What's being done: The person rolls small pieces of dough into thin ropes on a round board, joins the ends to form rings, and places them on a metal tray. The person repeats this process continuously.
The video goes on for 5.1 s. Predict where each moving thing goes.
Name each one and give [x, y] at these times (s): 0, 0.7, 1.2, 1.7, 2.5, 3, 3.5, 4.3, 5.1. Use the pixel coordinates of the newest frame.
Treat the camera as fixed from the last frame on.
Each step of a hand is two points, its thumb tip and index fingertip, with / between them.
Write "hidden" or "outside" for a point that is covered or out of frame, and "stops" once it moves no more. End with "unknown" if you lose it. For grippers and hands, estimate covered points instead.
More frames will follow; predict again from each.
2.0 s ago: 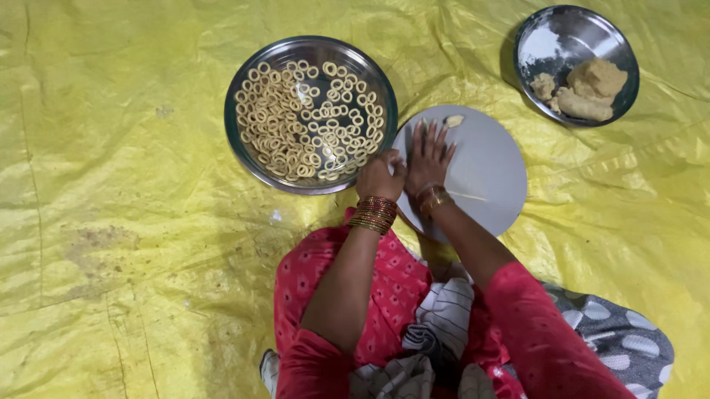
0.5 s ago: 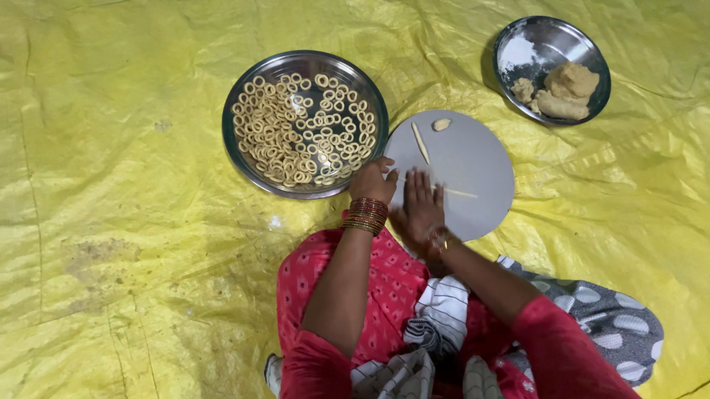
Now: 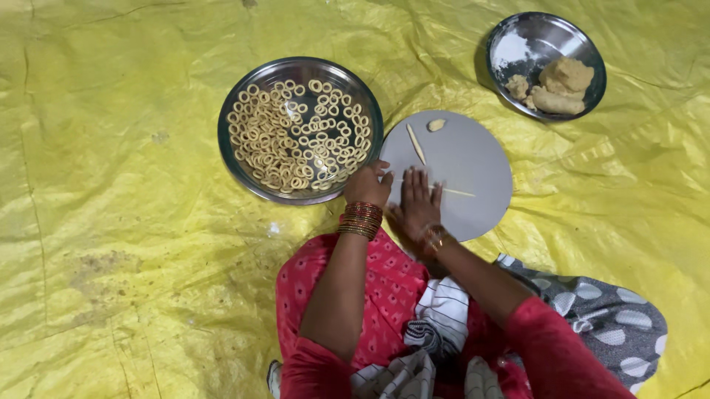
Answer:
thin dough rope: [446, 190] [439, 186] [439, 189] [436, 200] [444, 186] [445, 182] [448, 188] [441, 185] [430, 188]
left hand: [391, 174]/[386, 165] [390, 176]/[384, 168] [392, 177]/[386, 169] [391, 177]/[384, 170] [387, 179]/[380, 171] [387, 180]/[379, 171] [387, 185]/[379, 178] [408, 188]/[408, 171] [420, 184]/[420, 172]
right hand: [389, 205]/[409, 172] [404, 188]/[432, 161] [407, 196]/[437, 168] [406, 216]/[433, 186] [419, 194]/[446, 165] [423, 185]/[457, 162] [430, 194]/[461, 167] [472, 189]/[498, 175] [430, 199]/[431, 186]

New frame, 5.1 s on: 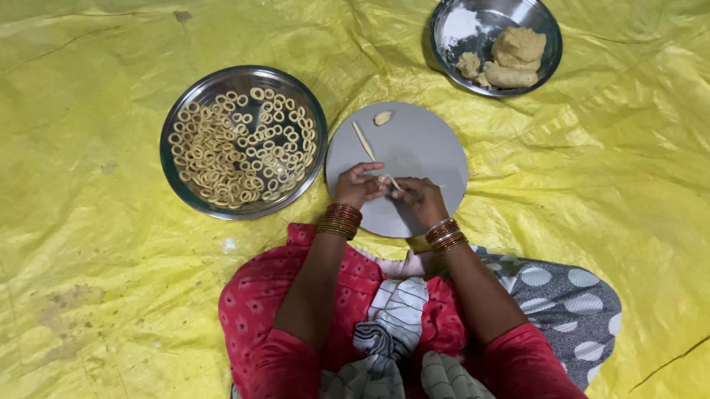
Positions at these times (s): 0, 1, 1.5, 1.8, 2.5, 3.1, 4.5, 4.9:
thin dough rope: [394, 183] [394, 185] [399, 181] [404, 188] [402, 191] [402, 192] [390, 200] [391, 199]
small dough ring: hidden hidden [381, 177] [382, 179] [385, 178] [350, 156] hidden hidden
left hand: [382, 180]/[382, 167] [388, 183]/[398, 168] [380, 181]/[376, 156] [383, 182]/[377, 161] [378, 173]/[378, 163] [345, 156]/[345, 141] [370, 208]/[374, 198] [377, 205]/[379, 202]
right hand: [396, 194]/[396, 180] [399, 193]/[391, 191] [402, 186]/[395, 179] [406, 180]/[402, 177] [404, 184]/[402, 179] [403, 185]/[402, 180] [403, 197]/[396, 178] [398, 203]/[396, 193]

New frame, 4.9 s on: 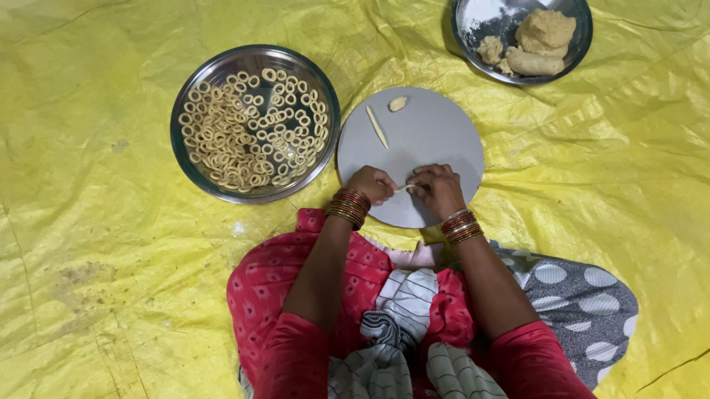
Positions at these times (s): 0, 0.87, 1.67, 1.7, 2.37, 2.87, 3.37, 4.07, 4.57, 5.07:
thin dough rope: [407, 186] [404, 176] [407, 178] [409, 177] [420, 178] [405, 187] [428, 179] [428, 179] [419, 177] [421, 181]
small dough ring: hidden hidden [395, 175] [394, 174] [385, 158] hidden hidden hidden hidden hidden
left hand: [392, 192]/[394, 189] [401, 175]/[405, 154] [391, 176]/[399, 153] [391, 175]/[396, 151] [379, 160]/[379, 145] [293, 141]/[284, 128] [364, 168]/[360, 152] [373, 170]/[370, 162] [364, 170]/[353, 154] [365, 174]/[354, 156]
right hand: [415, 190]/[413, 181] [409, 188]/[407, 184] [415, 182]/[406, 178] [417, 181]/[407, 176] [422, 175]/[415, 168] [413, 186]/[407, 180] [458, 171]/[457, 158] [431, 178]/[439, 149] [393, 148]/[418, 108] [395, 152]/[422, 112]

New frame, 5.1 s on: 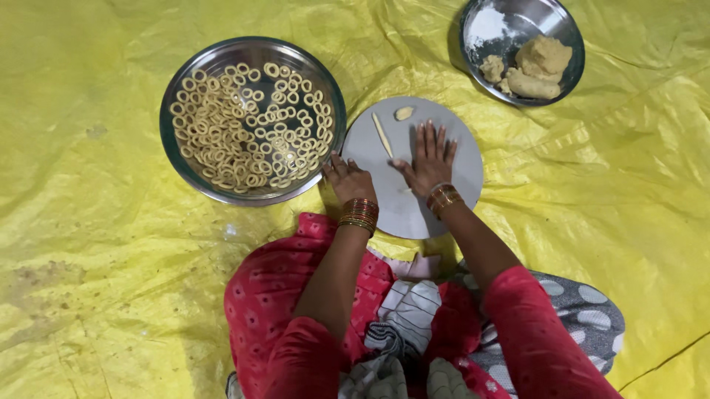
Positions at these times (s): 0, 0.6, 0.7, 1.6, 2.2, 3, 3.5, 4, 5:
thin dough rope: [410, 191] [410, 190] [408, 181] [427, 197] [424, 197] [428, 200] [430, 205] [431, 210] [415, 194]
left hand: [360, 179]/[349, 160] [358, 177]/[348, 158] [358, 178]/[348, 156] [359, 171]/[350, 154] [361, 165]/[348, 157] [362, 172]/[353, 152] [360, 171]/[352, 152] [389, 188]/[398, 179] [410, 186]/[412, 171]
right hand: [393, 160]/[422, 125] [398, 162]/[424, 127] [397, 144]/[424, 113] [423, 227]/[434, 184] [416, 230]/[431, 186] [414, 247]/[418, 200] [398, 242]/[411, 198] [460, 185]/[463, 172] [421, 199]/[411, 196]

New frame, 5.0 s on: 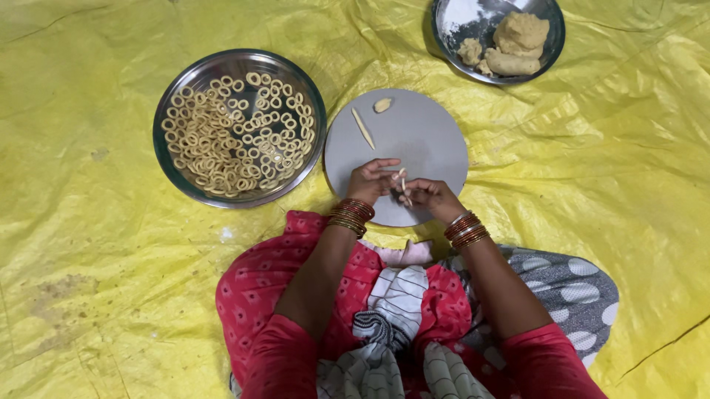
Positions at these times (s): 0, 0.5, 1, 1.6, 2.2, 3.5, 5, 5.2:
thin dough rope: [404, 186] [404, 187] [402, 189] [410, 177] [411, 179] [420, 165] hidden hidden
thick tapered dough roll: hidden hidden hidden hidden hidden [367, 128] hidden [415, 152]
left hand: [396, 179]/[397, 164] [397, 179]/[403, 167] [394, 182]/[408, 172] [386, 180]/[380, 162] [393, 184]/[391, 165] [305, 174]/[279, 154] [358, 208]/[349, 201] [360, 206]/[350, 197]
right hand: [411, 191]/[402, 189] [410, 189]/[401, 187] [409, 189]/[400, 189] [414, 180]/[411, 173] [413, 184]/[411, 175] [430, 176]/[424, 160] [432, 113]/[470, 92] [389, 170]/[426, 144]

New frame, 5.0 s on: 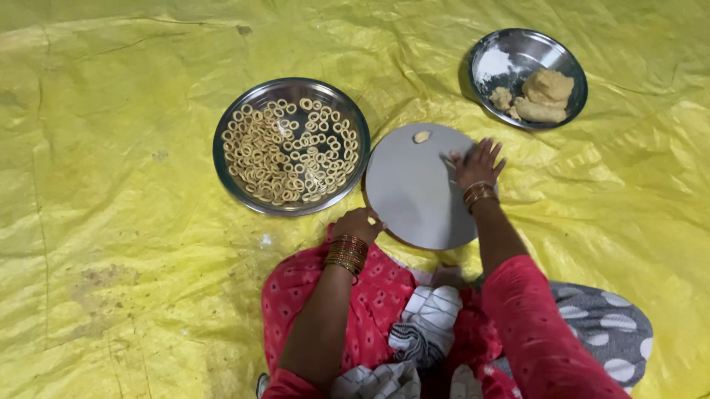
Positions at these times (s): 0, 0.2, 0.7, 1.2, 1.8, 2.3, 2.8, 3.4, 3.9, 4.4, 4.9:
thick tapered dough roll: hidden [438, 183] [437, 195] [416, 214] hidden hidden hidden hidden hidden hidden [432, 179]
left hand: [387, 227]/[377, 222] [388, 226]/[378, 218] [387, 226]/[376, 217] [388, 227]/[377, 219] [386, 227]/[376, 220] [386, 225]/[377, 218] [388, 225]/[376, 218] [387, 223]/[377, 217] [389, 208]/[380, 198] [388, 166]/[391, 159] [385, 171]/[386, 169]
right hand: [453, 152]/[486, 137] [412, 198]/[447, 179] [448, 170]/[453, 167] [402, 238]/[420, 209] [387, 221]/[409, 187] [383, 231]/[402, 194] [390, 217]/[412, 183] [411, 191]/[439, 167] [417, 163]/[449, 143] [410, 167]/[437, 143] [429, 138]/[466, 123]

